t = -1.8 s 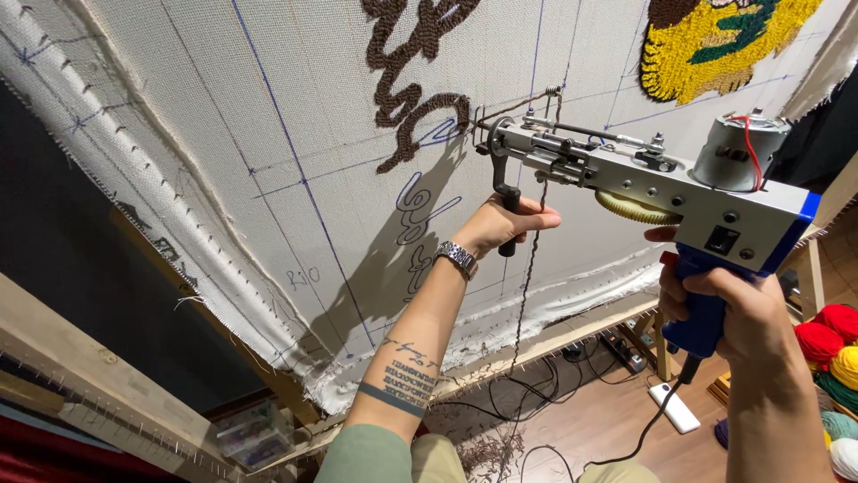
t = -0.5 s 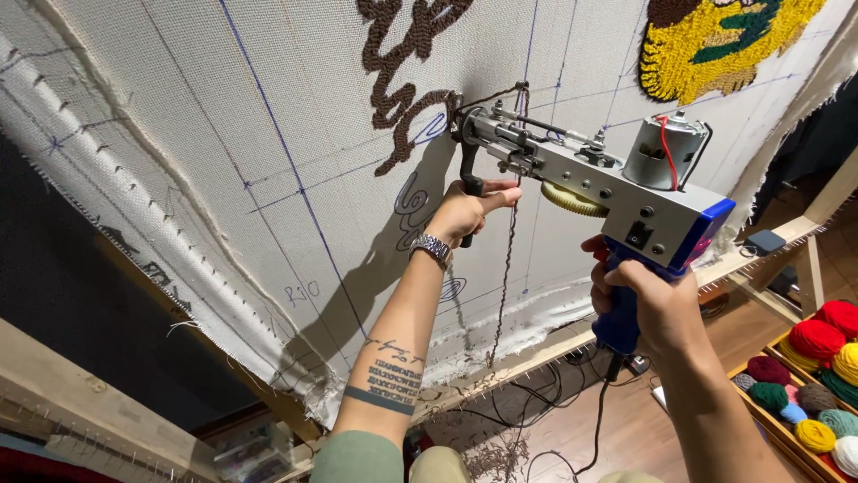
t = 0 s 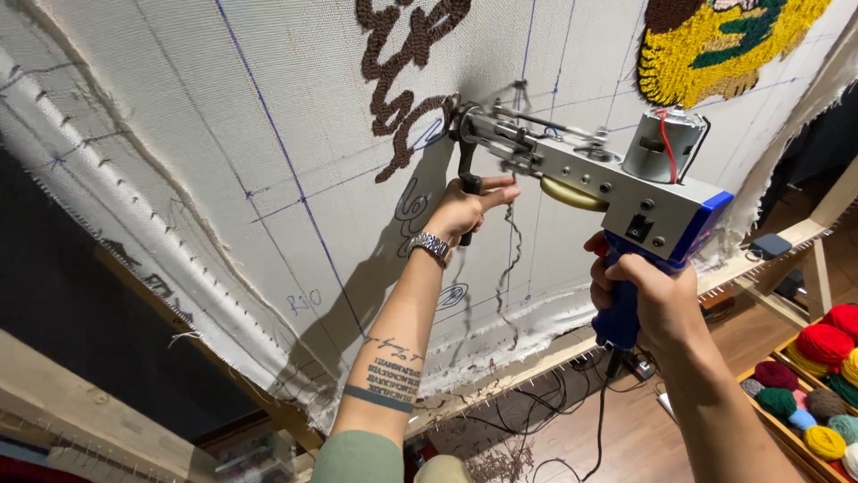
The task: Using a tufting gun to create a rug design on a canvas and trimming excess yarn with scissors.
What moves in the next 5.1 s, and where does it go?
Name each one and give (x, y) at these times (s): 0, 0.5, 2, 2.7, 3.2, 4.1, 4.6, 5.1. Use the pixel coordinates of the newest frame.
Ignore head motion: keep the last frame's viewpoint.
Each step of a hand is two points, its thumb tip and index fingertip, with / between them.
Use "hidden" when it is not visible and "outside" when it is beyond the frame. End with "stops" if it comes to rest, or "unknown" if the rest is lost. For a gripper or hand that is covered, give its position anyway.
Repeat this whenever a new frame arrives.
silver and blue tufting gun: (610, 188) (612, 181) (601, 178) (703, 189) (700, 229) (508, 417) (533, 481) outside
left hand: (516, 193)/(516, 184) (522, 188)/(524, 178) (535, 173)/(534, 163) (592, 209)/(591, 215) (577, 263)/(589, 247) (449, 435)/(446, 426) outside outside
right hand: (612, 267)/(604, 250) (615, 263)/(602, 246) (664, 242)/(663, 219) (747, 288)/(729, 269) (819, 297)/(736, 263) (567, 468)/(555, 433) outside outside

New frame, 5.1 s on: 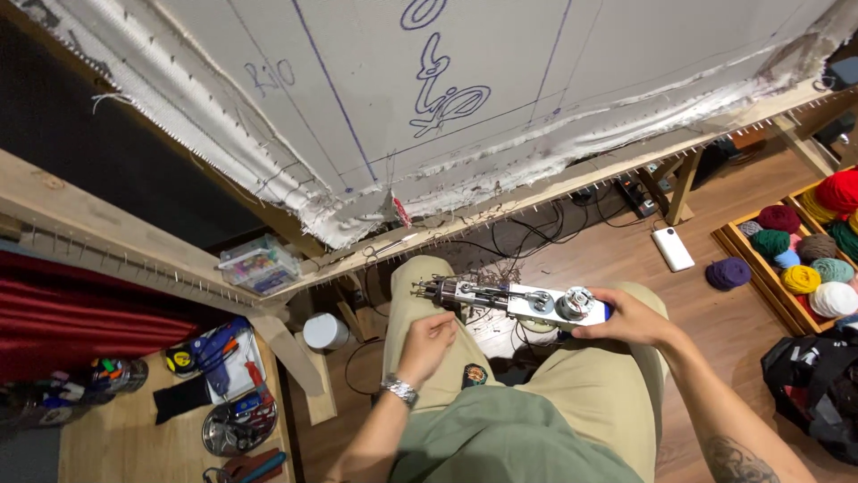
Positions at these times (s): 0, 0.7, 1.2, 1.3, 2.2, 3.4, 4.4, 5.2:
left hand: (450, 330)/(452, 316) (381, 243)/(387, 246) (398, 227)/(400, 224) (400, 219)/(403, 220) outside outside outside outside
right hand: (571, 342)/(564, 311) (564, 191)/(548, 207) (472, 181)/(476, 176) (470, 187)/(467, 178) outside outside outside outside

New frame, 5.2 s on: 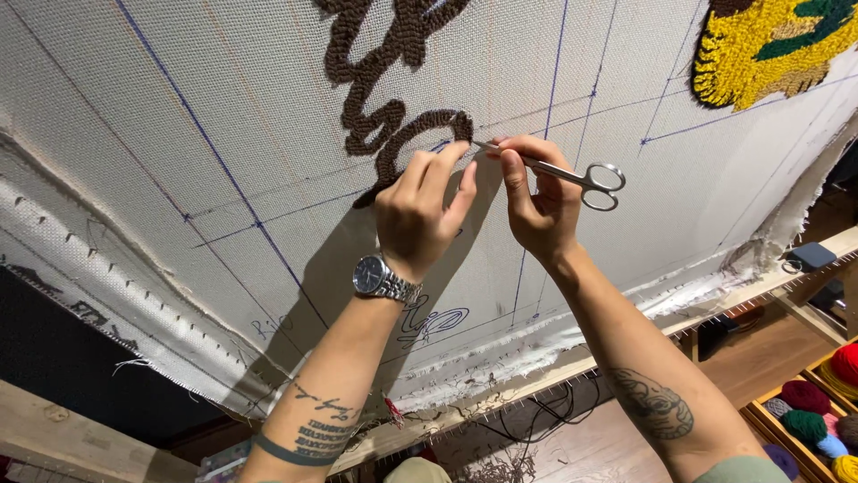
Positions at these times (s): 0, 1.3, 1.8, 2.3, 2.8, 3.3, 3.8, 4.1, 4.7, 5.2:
small silver scissors: (558, 172) (529, 175) (522, 177) (527, 177) (529, 174) (531, 172) (549, 163) (535, 154) (530, 149) (524, 148)
left hand: (472, 167)/(465, 143) (467, 156)/(464, 108) (462, 161)/(463, 111) (462, 160)/(463, 112) (459, 159)/(463, 111) (458, 161)/(464, 108) (461, 153)/(449, 101) (456, 151)/(446, 94) (452, 154)/(444, 92) (446, 154)/(441, 93)
right hand: (510, 154)/(506, 149) (486, 152)/(481, 143) (478, 156)/(474, 148) (483, 153)/(475, 147) (485, 150)/(481, 143) (487, 152)/(481, 141) (503, 138)/(497, 129) (488, 131)/(479, 123) (475, 125)/(471, 117) (474, 124)/(469, 117)

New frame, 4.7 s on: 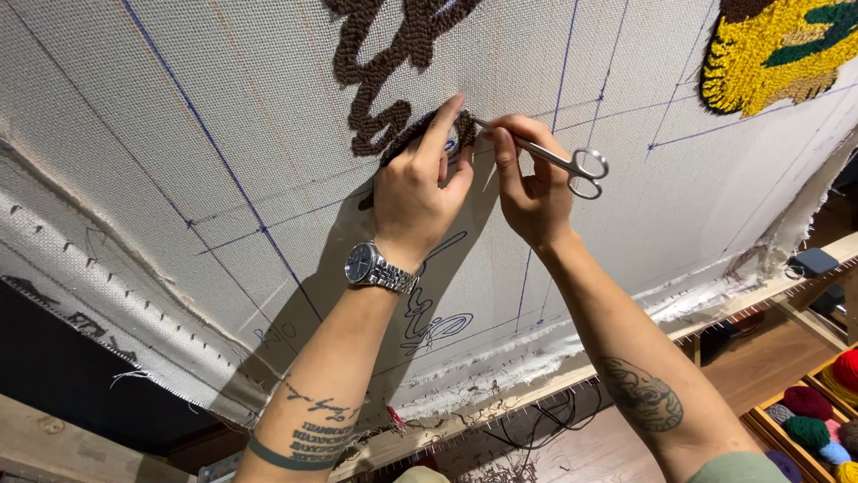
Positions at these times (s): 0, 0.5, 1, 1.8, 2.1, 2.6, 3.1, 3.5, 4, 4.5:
small silver scissors: (550, 156) (544, 155) (552, 153) (560, 152) (553, 153) (544, 150) (554, 145) (527, 143) stops
right hand: (493, 131)/(488, 123) (491, 131)/(486, 123) (500, 129)/(491, 124) (511, 129)/(502, 126) (497, 127)/(491, 121) (488, 123)/(479, 114) (497, 121)/(488, 116) (475, 120)/(471, 113) stops

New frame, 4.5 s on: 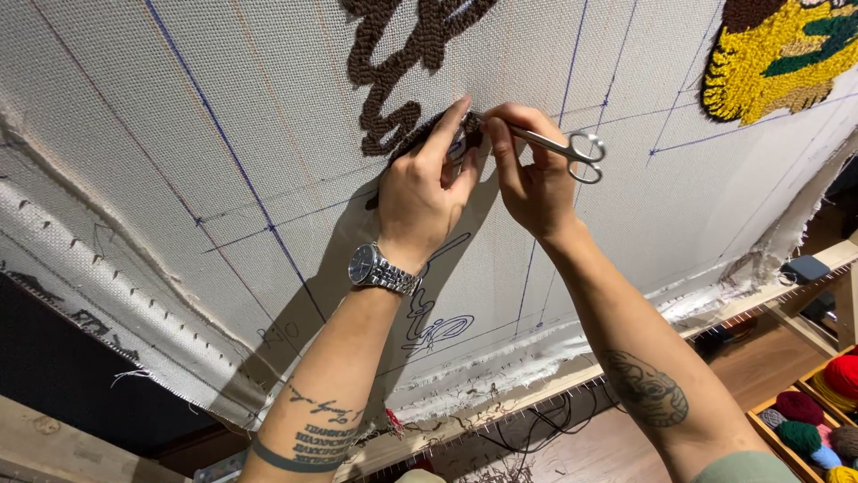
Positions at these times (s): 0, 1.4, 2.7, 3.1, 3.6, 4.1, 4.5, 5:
small silver scissors: (546, 142) (563, 140) (566, 137) (554, 139) (537, 142) (555, 138) (551, 139) (543, 136)
right hand: (491, 120)/(486, 115) (510, 119)/(500, 117) (510, 118)/(501, 113) (499, 122)/(490, 117) (485, 120)/(484, 113) (499, 121)/(490, 116) (493, 116)/(488, 114) (489, 120)/(485, 113)

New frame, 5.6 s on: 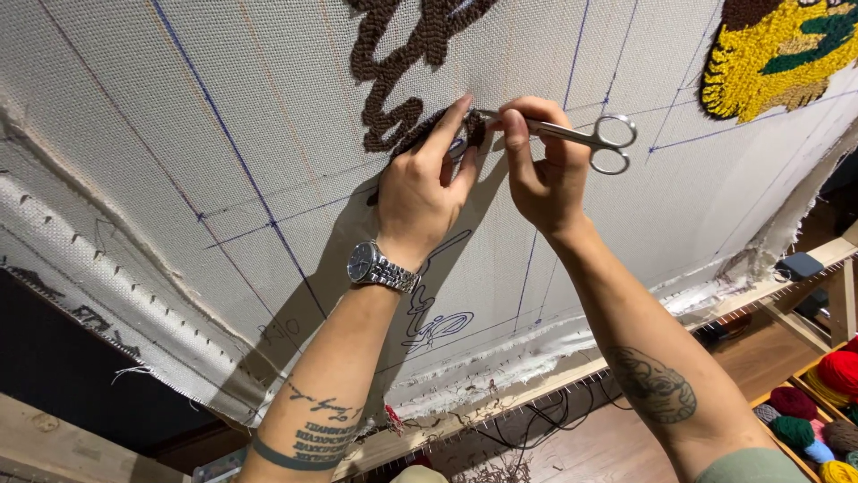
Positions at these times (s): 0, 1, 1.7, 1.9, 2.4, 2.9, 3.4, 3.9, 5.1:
small silver scissors: (566, 133) (554, 133) (544, 130) (564, 134) (595, 135) (573, 176) (603, 201) (548, 211) (549, 207)
left hand: (472, 155)/(471, 93) (473, 155)/(472, 91) (471, 159)/(470, 94) (472, 154)/(470, 89) (473, 162)/(469, 101) (480, 182)/(458, 157) (464, 223)/(458, 207) (479, 211)/(468, 171) (473, 171)/(485, 130)
right hand: (510, 114)/(500, 112) (501, 116)/(491, 111) (490, 112)/(485, 108) (511, 116)/(500, 112) (541, 119)/(523, 122) (531, 171)/(511, 186) (565, 183)/(535, 191) (512, 187)/(501, 176) (512, 181)/(497, 170)

